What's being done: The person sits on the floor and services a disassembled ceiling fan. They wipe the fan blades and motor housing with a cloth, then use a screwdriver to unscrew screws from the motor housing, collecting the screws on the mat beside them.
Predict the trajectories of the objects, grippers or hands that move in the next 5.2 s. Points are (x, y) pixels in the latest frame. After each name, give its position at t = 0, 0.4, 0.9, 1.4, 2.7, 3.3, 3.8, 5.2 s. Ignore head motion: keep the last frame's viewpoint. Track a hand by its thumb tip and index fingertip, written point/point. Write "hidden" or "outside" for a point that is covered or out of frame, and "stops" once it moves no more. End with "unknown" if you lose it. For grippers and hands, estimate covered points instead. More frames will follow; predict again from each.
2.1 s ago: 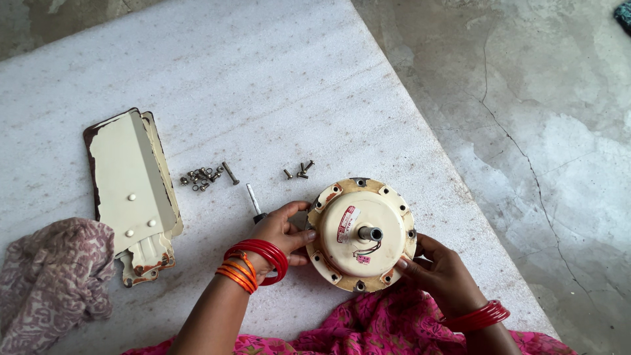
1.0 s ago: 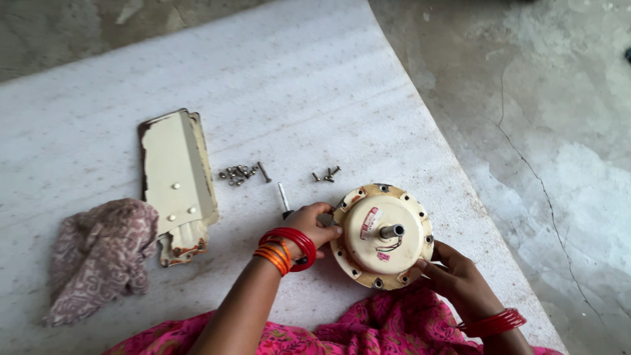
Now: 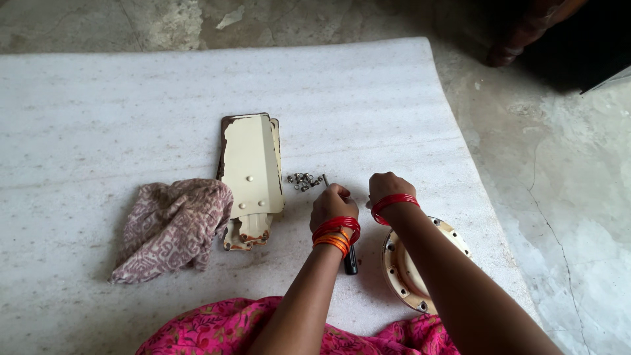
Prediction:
round cream fan motor housing: (419, 266) (419, 266) (420, 252) (421, 257) (429, 263) (433, 263) (433, 263) (404, 240)
black-handled screwdriver: (349, 252) (349, 252) (349, 252) (349, 252) (349, 252) (343, 236) (436, 319) (489, 286)
short metal screw: (371, 197) (372, 196) (415, 291) (412, 299) (408, 304) (410, 286) stops
left hand: (346, 198)/(346, 194) (351, 196)/(348, 192) (380, 252)/(357, 222) (395, 267)/(359, 222) (384, 281)/(357, 227) (334, 234)/(308, 206) (384, 237)/(385, 231) (368, 238)/(356, 218)
right hand: (370, 207)/(379, 200) (380, 197)/(378, 194) (419, 285)/(415, 273) (418, 305)/(418, 295) (410, 315)/(418, 302) (436, 291)/(432, 277) (391, 282)/(398, 255) (491, 258)/(464, 254)

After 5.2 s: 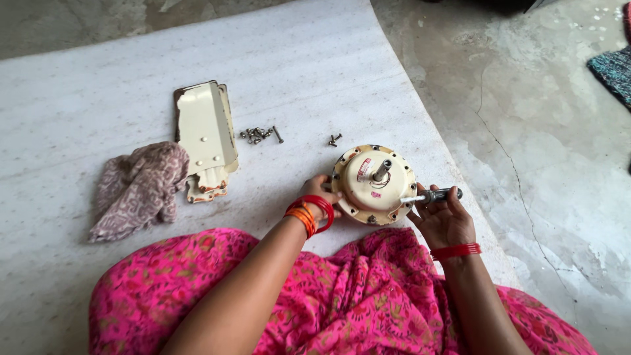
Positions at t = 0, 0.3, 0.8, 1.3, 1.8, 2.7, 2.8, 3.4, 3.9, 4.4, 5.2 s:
round cream fan motor housing: (374, 184) (375, 183) (373, 183) (373, 183) (373, 183) (375, 184) (375, 185) (372, 185) (360, 187) (348, 179) (372, 195)
black-handled screwdriver: (432, 196) (433, 189) (437, 197) (446, 190) (447, 191) (428, 202) (427, 204) (446, 220) (437, 204) (423, 200) (460, 209)
short metal screw: (372, 219) (372, 219) (372, 219) (372, 219) (372, 219) (380, 220) (381, 221) (445, 213) stops
left hand: (344, 191)/(333, 175) (345, 201)/(333, 186) (343, 200)/(324, 178) (383, 284)/(392, 250) (381, 315)/(372, 304) (378, 234)/(381, 217) (379, 233)/(379, 221) (339, 175)/(327, 155) (341, 209)/(325, 180) (349, 128)/(338, 130) (389, 153)/(349, 164)
right hand: (457, 186)/(433, 188) (459, 182)/(435, 182) (461, 182)/(438, 182) (473, 176)/(449, 177) (473, 175)/(448, 177) (425, 205)/(436, 196) (422, 208)/(438, 200) (469, 204)/(454, 215) (462, 191)/(431, 199) (452, 193)/(410, 188) (497, 197)/(452, 189)

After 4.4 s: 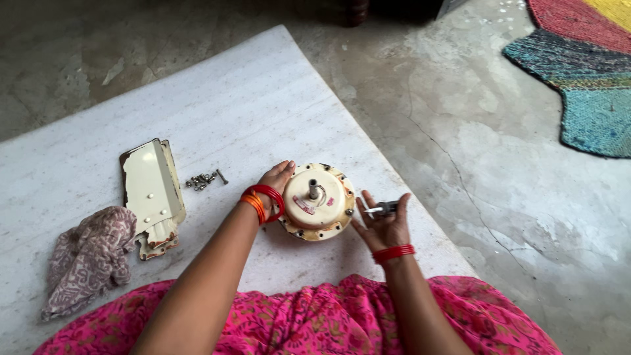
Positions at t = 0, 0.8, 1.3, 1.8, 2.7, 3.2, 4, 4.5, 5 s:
round cream fan motor housing: (315, 201) (342, 212) (360, 205) (363, 220) (350, 258) (362, 268) (363, 280) stops
black-handled screwdriver: (383, 208) (410, 205) (456, 188) (448, 204) (405, 218) (434, 215) (440, 228) (443, 231) (440, 234)
short metal screw: (349, 212) (349, 212) (349, 212) (349, 212) (349, 212) (349, 212) (386, 214) stops
left hand: (300, 154)/(295, 157) (343, 170)/(313, 187) (341, 171)/(320, 172) (406, 236)/(401, 207) (336, 220)/(334, 214) (365, 222)/(362, 213) (377, 240)/(389, 234) stops
right hand: (411, 195)/(376, 198) (451, 190)/(413, 191) (505, 161)/(470, 169) (458, 196)/(468, 192) (432, 217)/(424, 222) (458, 212)/(458, 208) (447, 219)/(470, 225) (449, 220)/(471, 229) (442, 224)/(468, 231)

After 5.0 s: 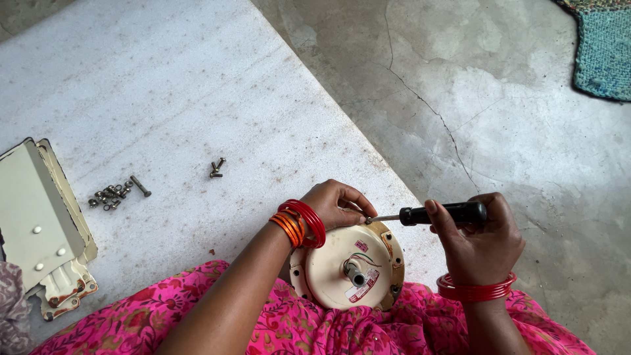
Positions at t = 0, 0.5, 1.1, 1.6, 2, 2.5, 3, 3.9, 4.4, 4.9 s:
black-handled screwdriver: (429, 215) (428, 217) (429, 217) (427, 217) (424, 216) (420, 210) (422, 217) (421, 217) (414, 214) (416, 216)
right hand: (432, 203)/(461, 209) (430, 205)/(465, 211) (429, 205)/(464, 212) (428, 206)/(465, 213) (422, 209)/(460, 208) (421, 213)/(457, 182) (424, 211)/(459, 192) (423, 212)/(458, 201) (419, 218)/(450, 193) (424, 220)/(447, 201)

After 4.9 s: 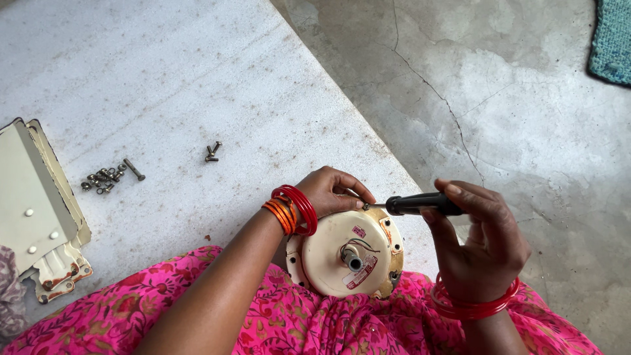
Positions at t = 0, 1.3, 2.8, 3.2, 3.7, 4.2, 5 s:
right hand: (425, 208)/(450, 189) (428, 210)/(453, 191) (427, 212)/(449, 194) (414, 211)/(443, 199) (417, 212)/(443, 194) (418, 216)/(438, 200) (419, 211)/(442, 195)

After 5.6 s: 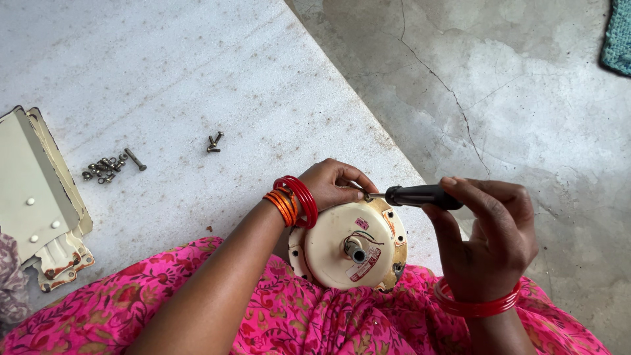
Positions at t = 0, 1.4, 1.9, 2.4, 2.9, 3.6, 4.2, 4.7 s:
black-handled screwdriver: (416, 196) (412, 198) (406, 200) (404, 198) (404, 204) (411, 199) (418, 198) (422, 190)
right hand: (424, 202)/(450, 180) (410, 198)/(445, 176) (410, 206)/(437, 181) (410, 208)/(420, 172) (408, 216)/(415, 177) (409, 199)/(434, 171) (412, 197)/(448, 175) (442, 187)/(464, 162)

